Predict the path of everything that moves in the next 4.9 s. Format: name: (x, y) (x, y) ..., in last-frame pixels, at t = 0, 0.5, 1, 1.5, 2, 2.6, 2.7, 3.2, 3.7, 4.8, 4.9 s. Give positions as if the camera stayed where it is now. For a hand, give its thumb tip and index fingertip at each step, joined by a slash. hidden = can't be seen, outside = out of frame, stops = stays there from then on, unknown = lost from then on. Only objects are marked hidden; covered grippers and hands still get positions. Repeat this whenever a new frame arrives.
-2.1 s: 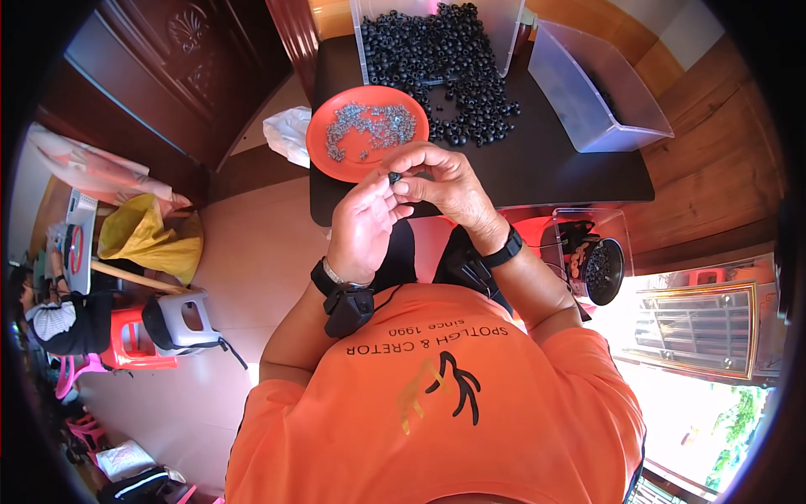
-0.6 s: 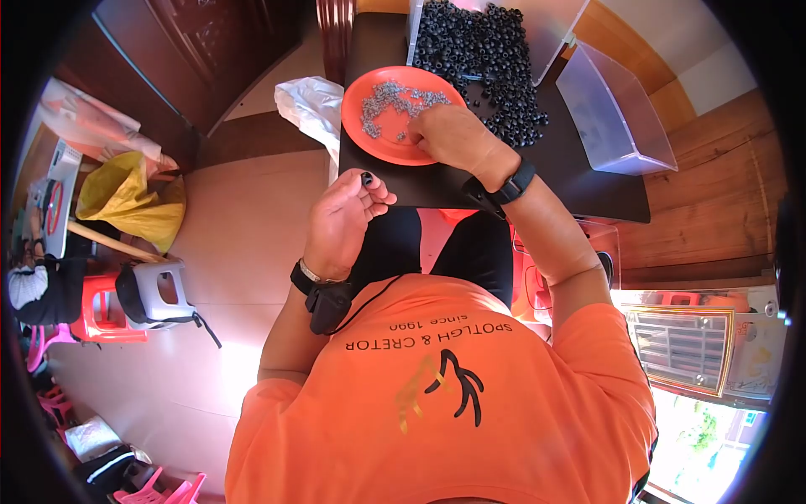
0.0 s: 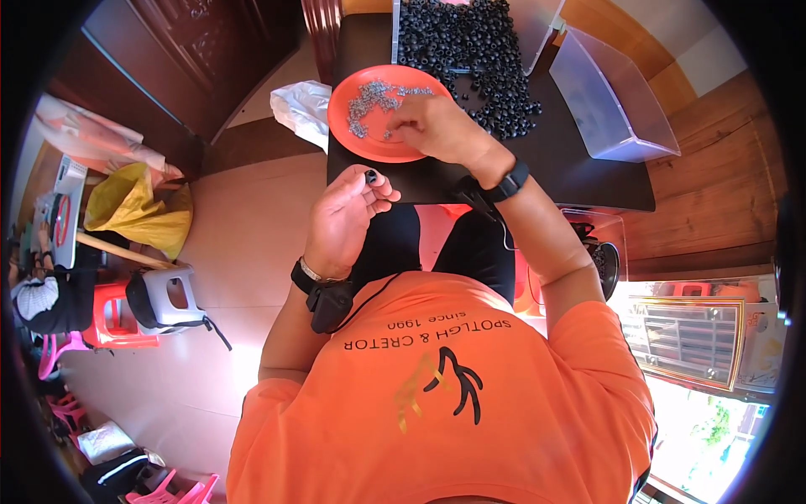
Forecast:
black plastic bead: (370, 176) (397, 176) (410, 179) (412, 181) (417, 183) (381, 182) (375, 182) (375, 183) (382, 172) (394, 162) (394, 163)
small black plastic cap: hidden hidden hidden (432, 130) (432, 130) (432, 130) (432, 130) (424, 121) (415, 112) (400, 157) (401, 158)
small silver metal spring: (388, 132) (403, 163) (423, 157) (415, 178) (399, 179) (382, 181) (375, 181) (375, 181) (382, 172) hidden hidden
left hand: (355, 175)/(375, 182) (378, 173)/(408, 172) (391, 176)/(417, 183) (399, 172)/(425, 177) (397, 174)/(421, 182) (367, 180)/(386, 191) (361, 181)/(380, 192) (361, 181)/(380, 191) (365, 171)/(388, 179) (377, 158)/(405, 164) (377, 159)/(405, 162)
right hand: (406, 135)/(395, 128) (415, 170)/(409, 159) (431, 163)/(426, 152) (423, 183)/(421, 173) (425, 193)/(423, 179) (473, 101)/(470, 92) (467, 108)/(466, 100) (430, 128)/(426, 125) (419, 115)/(409, 108) (405, 158)/(395, 151) (406, 159)/(396, 153)

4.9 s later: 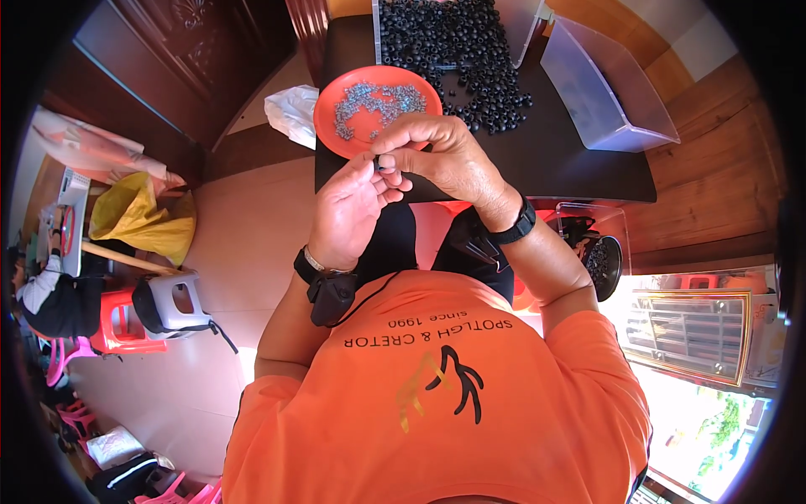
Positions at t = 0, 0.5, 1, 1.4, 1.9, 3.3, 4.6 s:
black plastic bead: (377, 164) (389, 167) (398, 173) (402, 174) (401, 175) hidden hidden
small black plastic cap: (377, 159) (392, 163) (402, 171) (406, 172) (408, 174) hidden hidden
left hand: (359, 160)/(388, 162) (369, 162)/(397, 156) (379, 168)/(411, 167) (383, 169)/(409, 165) (383, 170)/(413, 163) (370, 178)/(403, 174) (359, 177)/(379, 183)
right hand: (387, 159)/(376, 154) (393, 185)/(384, 153) (408, 170)/(395, 161) (401, 198)/(394, 162) (403, 194)/(397, 164) (492, 104)/(500, 83) (452, 99)/(446, 97)

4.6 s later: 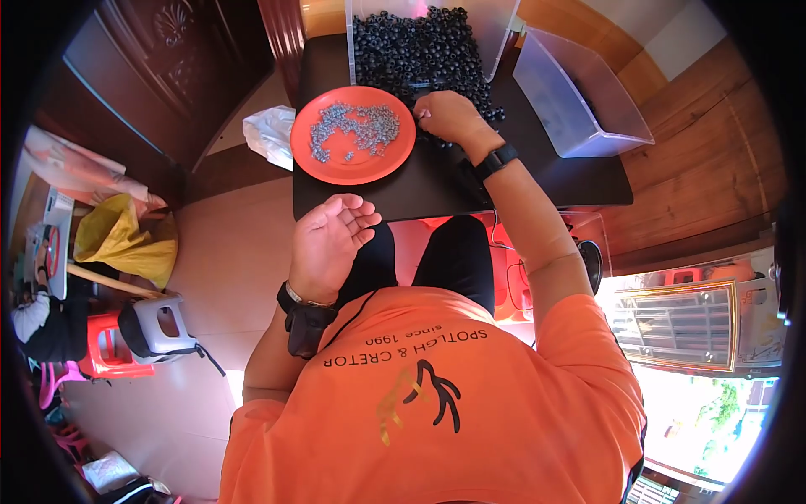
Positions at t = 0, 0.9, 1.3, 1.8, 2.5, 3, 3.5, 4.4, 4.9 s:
black plastic bead: hidden (389, 184) (378, 191) (376, 197) (369, 199) (347, 200) (331, 199) (359, 175) (370, 186)
small silver metal spring: hidden hidden hidden hidden hidden hidden hidden (362, 154) (370, 180)
left hand: (335, 198)/(355, 204) (368, 180)/(391, 168) (360, 186)/(383, 179) (360, 191)/(385, 178) (351, 198)/(375, 190) (335, 202)/(356, 204) (318, 201)/(336, 202) (342, 173)/(364, 174) (358, 182)/(378, 176)
right hand: (425, 116)/(419, 114) (393, 197)/(384, 167) (387, 204)/(375, 180) (376, 216)/(377, 190) (366, 217)/(364, 194) (388, 144)/(383, 137) (362, 142)/(360, 139) (369, 152)/(363, 150) (378, 183)/(376, 176)

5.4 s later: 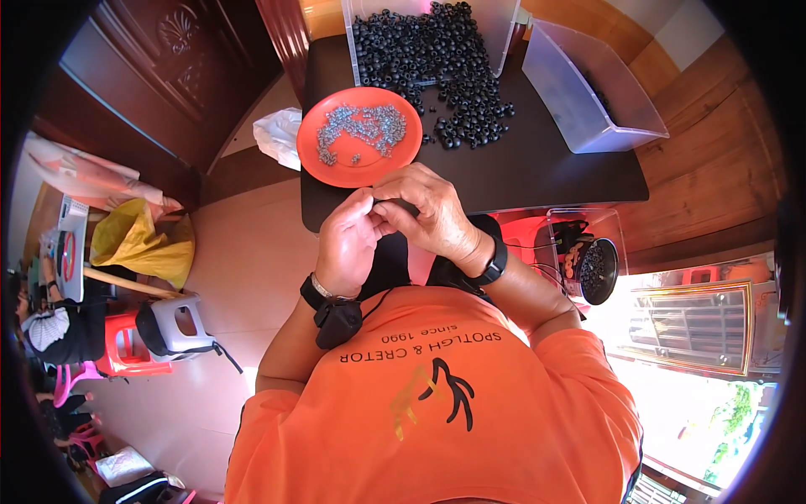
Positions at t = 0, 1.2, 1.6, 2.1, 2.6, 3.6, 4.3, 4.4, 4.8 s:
black plastic bead: hidden (395, 190) (399, 193) (401, 195) (403, 196) (407, 199) (597, 49) hidden hidden
small black plastic cap: hidden (412, 176) (413, 180) (403, 190) (405, 193) (409, 198) (597, 49) hidden hidden
left hand: (364, 193)/(384, 195) (378, 185)/(397, 193) (385, 189)/(403, 196) (387, 186)/(406, 194) (389, 189)/(398, 191) (394, 191)/(401, 200) (367, 197)/(388, 199) (365, 197)/(386, 201) (356, 201)/(375, 205)
right hand: (387, 206)/(384, 192) (420, 177)/(413, 169) (422, 179)/(413, 169) (413, 192)/(403, 184) (405, 210)/(405, 187) (408, 209)/(412, 189) (590, 54)/(597, 40) (614, 44)/(622, 34) (447, 90)/(440, 81)

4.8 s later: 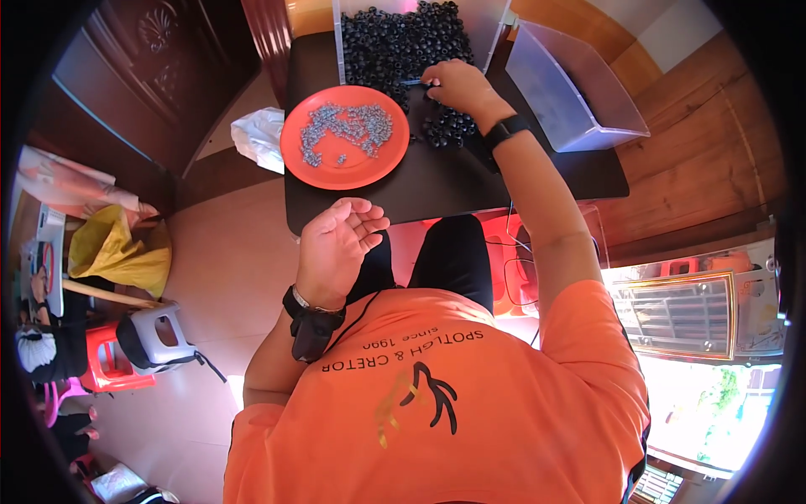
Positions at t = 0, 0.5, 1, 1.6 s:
black plastic bead: hidden (430, 86) (405, 199) (392, 209)
left hand: (344, 203)/(363, 207) (358, 194)/(379, 200) (389, 190)/(407, 191) (373, 203)/(395, 196)
right hand: (432, 90)/(425, 80) (438, 93)/(428, 83) (416, 202)/(402, 192) (395, 224)/(391, 201)

